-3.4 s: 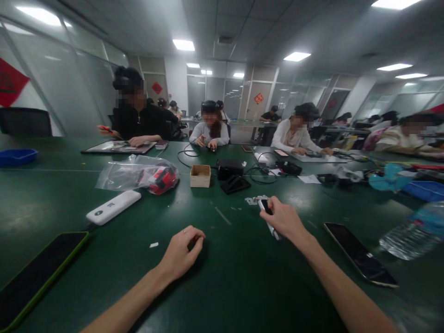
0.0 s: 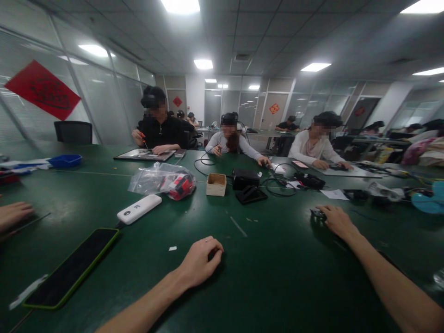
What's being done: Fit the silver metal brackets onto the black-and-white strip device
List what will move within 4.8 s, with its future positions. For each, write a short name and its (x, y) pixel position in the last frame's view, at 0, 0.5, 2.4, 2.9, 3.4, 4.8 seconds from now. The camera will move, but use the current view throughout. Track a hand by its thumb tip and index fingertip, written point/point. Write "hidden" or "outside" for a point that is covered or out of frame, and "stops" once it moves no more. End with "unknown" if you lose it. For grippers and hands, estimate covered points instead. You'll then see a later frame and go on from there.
black-and-white strip device with silver brackets: (323, 217) (325, 216) (336, 221) (337, 223) stops
right hand: (330, 217)/(317, 208) (330, 216)/(318, 208) (332, 208)/(333, 212) (331, 208)/(333, 211) (331, 209)/(333, 210) (334, 211)/(336, 213)

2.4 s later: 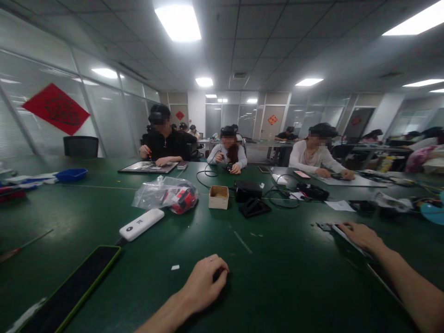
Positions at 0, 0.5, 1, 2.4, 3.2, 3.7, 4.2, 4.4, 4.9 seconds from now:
black-and-white strip device with silver brackets: (345, 237) (345, 238) (344, 239) (346, 241) (348, 241) (348, 241) (345, 241) (334, 237) (334, 237)
right hand: (340, 221)/(342, 225) (339, 221)/(341, 224) (338, 222)/(341, 223) (342, 225)/(344, 226) (346, 226)/(349, 229) (351, 231)/(349, 232) (347, 226)/(356, 231) (333, 219)/(335, 220) (318, 223)/(314, 222)

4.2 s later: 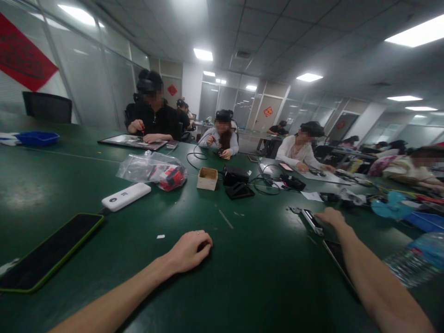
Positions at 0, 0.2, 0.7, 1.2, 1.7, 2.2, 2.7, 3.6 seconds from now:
right hand: (314, 212)/(320, 217) (304, 206)/(306, 207) (291, 208)/(289, 208) (289, 207)/(289, 207) (288, 209)/(288, 209) (289, 209)/(288, 209) (300, 207)/(307, 209) (306, 213)/(313, 218)

